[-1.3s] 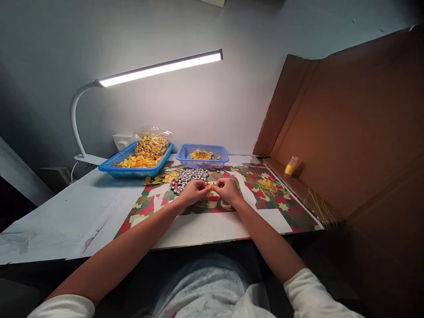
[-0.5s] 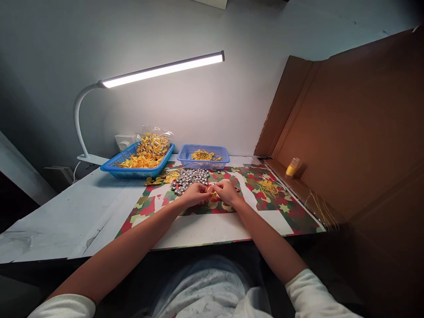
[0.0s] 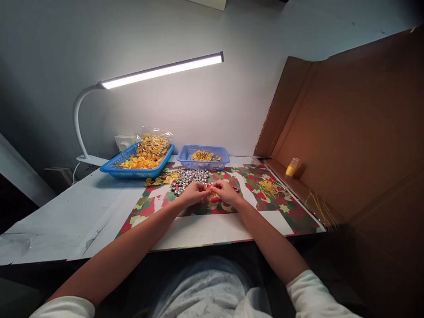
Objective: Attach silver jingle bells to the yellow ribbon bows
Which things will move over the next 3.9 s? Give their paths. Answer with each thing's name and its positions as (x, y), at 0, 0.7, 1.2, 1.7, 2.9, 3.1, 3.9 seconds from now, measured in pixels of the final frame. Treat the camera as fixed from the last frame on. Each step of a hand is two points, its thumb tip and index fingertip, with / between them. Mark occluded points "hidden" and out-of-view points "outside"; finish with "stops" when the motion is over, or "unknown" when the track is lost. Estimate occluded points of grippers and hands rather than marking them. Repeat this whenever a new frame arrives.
left hand: (213, 193)/(207, 198) (213, 193)/(206, 198) (210, 188)/(204, 194) (209, 187)/(204, 190) (211, 184)/(204, 188) (208, 180)/(204, 183) (209, 181)/(205, 184)
right hand: (210, 187)/(212, 191) (209, 189)/(209, 191) (213, 180)/(213, 184) (219, 173)/(219, 177) (219, 178)/(218, 181) (216, 179)/(216, 182) (210, 182)/(210, 184)

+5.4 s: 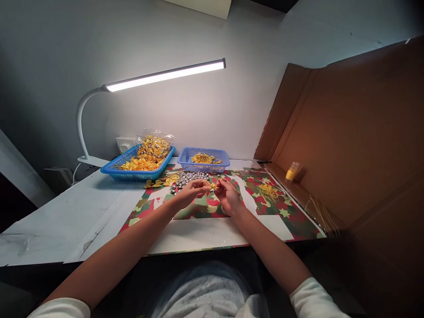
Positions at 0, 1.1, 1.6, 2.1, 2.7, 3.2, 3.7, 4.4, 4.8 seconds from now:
right hand: (219, 179)/(221, 182) (219, 189)/(218, 192) (220, 190)/(220, 191) (221, 189)/(222, 191) (222, 189)/(222, 191) (220, 191)/(221, 194) (221, 193)/(222, 196) stops

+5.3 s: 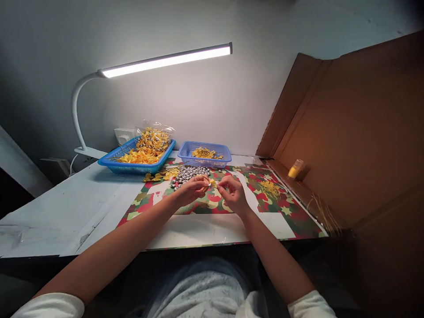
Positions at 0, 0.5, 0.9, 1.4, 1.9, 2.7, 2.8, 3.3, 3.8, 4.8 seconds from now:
right hand: (219, 186)/(219, 190) (218, 185)/(217, 187) (218, 184)/(218, 187) (217, 184)/(218, 187) (216, 185)/(216, 186) (218, 182)/(217, 182) (219, 182)/(217, 180) (213, 185)/(210, 180) (214, 183)/(211, 184) (227, 178)/(224, 179)

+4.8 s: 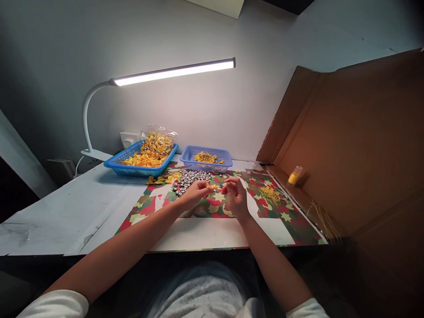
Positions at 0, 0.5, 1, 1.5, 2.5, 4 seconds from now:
right hand: (229, 183)/(226, 183) (223, 185)/(221, 183) (221, 189)/(216, 191) (222, 192)/(217, 194) stops

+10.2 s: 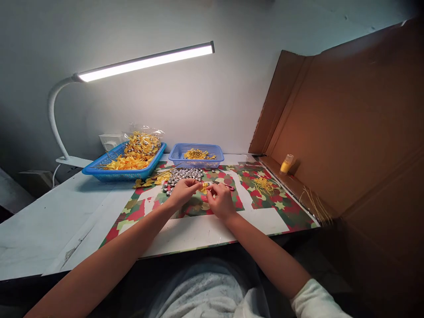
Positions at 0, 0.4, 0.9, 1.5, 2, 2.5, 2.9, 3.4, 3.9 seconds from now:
right hand: (209, 191)/(205, 193) (209, 191)/(207, 191) (209, 194)/(209, 195) (209, 191)/(209, 192) (211, 188)/(207, 188) (210, 187)/(207, 187) (209, 187)/(207, 188) (214, 182)/(212, 182) (209, 184)/(207, 187)

